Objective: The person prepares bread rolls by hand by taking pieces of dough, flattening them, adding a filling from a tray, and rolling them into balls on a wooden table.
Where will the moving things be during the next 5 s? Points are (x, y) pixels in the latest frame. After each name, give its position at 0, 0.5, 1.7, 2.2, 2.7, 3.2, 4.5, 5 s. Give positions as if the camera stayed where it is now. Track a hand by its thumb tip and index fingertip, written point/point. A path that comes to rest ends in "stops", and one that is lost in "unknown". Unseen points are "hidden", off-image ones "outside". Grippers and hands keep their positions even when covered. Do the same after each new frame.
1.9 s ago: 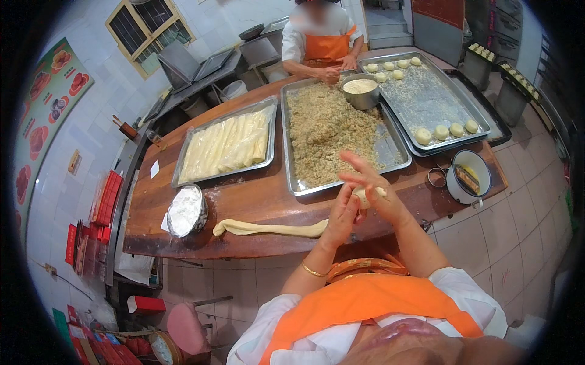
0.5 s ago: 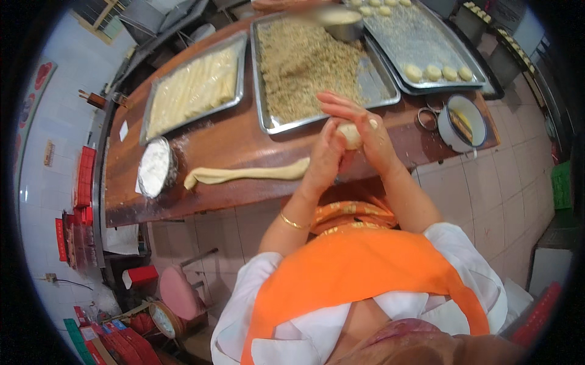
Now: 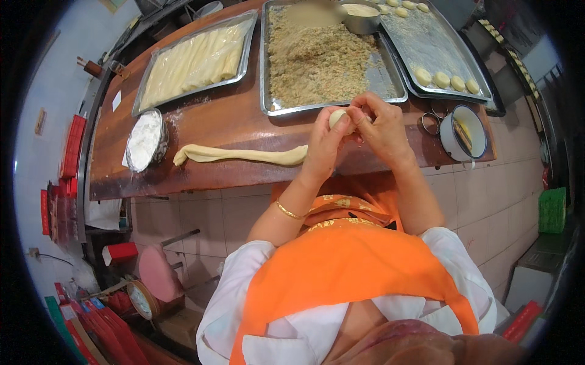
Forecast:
round filled dough bun: (339, 120) (339, 121) (345, 140) (337, 144) (331, 149) (326, 153) (369, 98) (407, 59)
left hand: (341, 112)/(350, 107) (324, 111)/(339, 109) (354, 148)/(357, 128) (345, 145)/(347, 131) (356, 129)/(355, 110) (350, 132)/(355, 112) (302, 129)/(321, 125) (265, 155)/(281, 150)
right hand: (349, 110)/(352, 111) (353, 121)/(355, 115) (356, 139)/(357, 133) (370, 130)/(366, 119) (394, 131)/(392, 123) (396, 137)/(393, 131) (371, 105)/(370, 81) (406, 61)/(405, 48)

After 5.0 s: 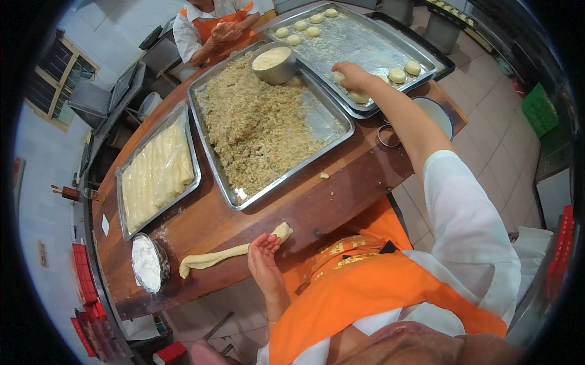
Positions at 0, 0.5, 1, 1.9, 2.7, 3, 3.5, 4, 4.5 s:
dough piece for a filled bun: hidden hidden hidden (294, 201) (304, 220) (307, 223) (311, 223) (314, 223) (306, 224)
left hand: (252, 247)/(263, 236) (279, 246)/(265, 227) (267, 247)/(262, 238) (273, 231)/(267, 220) (284, 219)/(282, 216) (303, 231)/(310, 224) (338, 205)/(337, 177) (336, 185)/(331, 161) (316, 210)/(315, 188)
right hand: (338, 82)/(331, 68) (321, 119)/(315, 116) (274, 244)/(267, 232) (294, 201)/(281, 201) (307, 210)/(306, 203) (334, 191)/(328, 187) (357, 157)/(349, 149) (356, 161)/(349, 156) (347, 178)/(339, 174)

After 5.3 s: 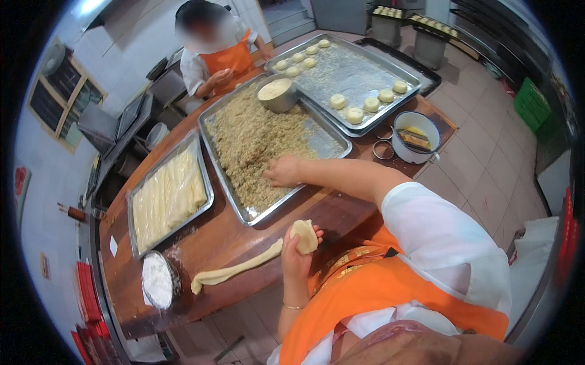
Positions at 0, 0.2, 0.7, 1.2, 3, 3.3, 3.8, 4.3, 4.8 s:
dough piece for a filled bun: (303, 236) (307, 237) (304, 237) (298, 237) (277, 175) (269, 174) (276, 181) (276, 185) (264, 174)
left hand: (297, 234)/(303, 221) (300, 235)/(305, 221) (296, 235)/(301, 222) (287, 234)/(293, 222) (269, 169)/(275, 164) (264, 171)/(268, 164) (255, 175)/(265, 172) (259, 176)/(267, 173) (246, 173)/(258, 164)
right hand: (274, 186)/(270, 174) (276, 174)/(280, 168) (268, 149)/(278, 152) (268, 147)/(280, 156) (278, 174)/(278, 167) (277, 175)/(274, 169) (275, 177)/(263, 157) (275, 182)/(261, 167) (270, 157)/(263, 131)

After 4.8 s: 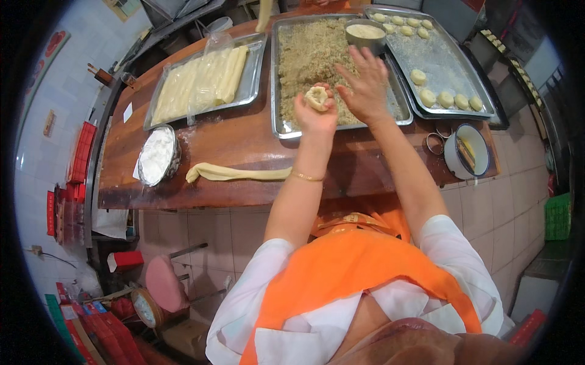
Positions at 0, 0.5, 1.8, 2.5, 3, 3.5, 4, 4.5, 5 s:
dough piece for a filled bun: (317, 98) (324, 113) (344, 126) (349, 138) (350, 140) (353, 137) stops
left hand: (301, 88)/(317, 85) (308, 98)/(319, 95) (329, 119)/(346, 115) (333, 125)/(350, 128) (338, 130)/(352, 127) (342, 132)/(357, 125) (345, 134)/(361, 134) (345, 135)/(355, 130) (343, 137)/(357, 129)
right hand: (335, 84)/(341, 57) (322, 120)/(310, 94) (331, 121)/(328, 94) (341, 120)/(324, 117) (349, 123)/(329, 123) (363, 115)/(333, 122) (371, 111)/(335, 122) (368, 119)/(332, 125) (377, 116)/(337, 127)

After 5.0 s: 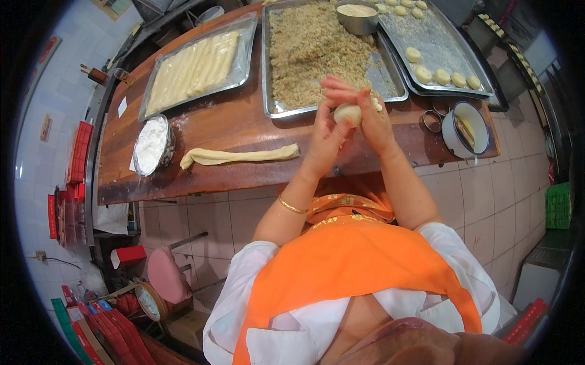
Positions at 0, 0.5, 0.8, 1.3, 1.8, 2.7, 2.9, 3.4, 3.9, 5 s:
dough piece for a filled bun: (347, 115) (336, 115) (334, 109) (339, 123) (337, 149) (334, 154) (334, 155) (334, 153) (329, 139) (429, 62)
tiny dough scrap: hidden (355, 101) (356, 102) (351, 114) (358, 124) (368, 137) stops
left hand: (334, 110)/(350, 105) (327, 104)/(338, 100) (318, 101)/(331, 100) (330, 106)/(343, 109) (345, 157)/(342, 139) (355, 132)/(358, 115) (351, 134)/(359, 115) (353, 133)/(358, 113) (331, 135)/(333, 126) (274, 158)/(282, 152)
right hand: (367, 87)/(328, 101) (341, 104)/(347, 105) (351, 105)/(352, 103) (349, 119)/(350, 112) (346, 144)/(344, 136) (402, 135)/(399, 125) (401, 139)/(398, 131) (400, 134)/(396, 129) (385, 147)/(382, 135) (431, 67)/(428, 51)

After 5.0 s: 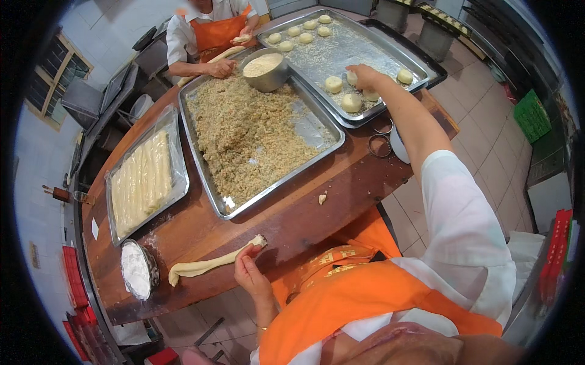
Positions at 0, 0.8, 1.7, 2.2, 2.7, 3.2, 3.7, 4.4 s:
long dough strip: (218, 262) (205, 266) (206, 266) (206, 266) (205, 266) (203, 269) (207, 265) (207, 265)
torn dough piece: hidden hidden (259, 242) (266, 243) (261, 246) (261, 246) (261, 246) (276, 236)
left hand: (246, 256)/(250, 245) (238, 257)/(232, 249) (260, 241)/(253, 226) (261, 238)/(254, 231) (238, 259)/(227, 249) (239, 251)/(232, 246) (244, 248)/(234, 237) (267, 207)/(265, 193)
right hand: (357, 82)/(348, 67) (246, 249)/(239, 239) (261, 237)/(258, 231) (320, 198)/(317, 192) (257, 234)/(251, 230) (236, 254)/(228, 243) (245, 234)/(243, 229) (283, 204)/(274, 192)

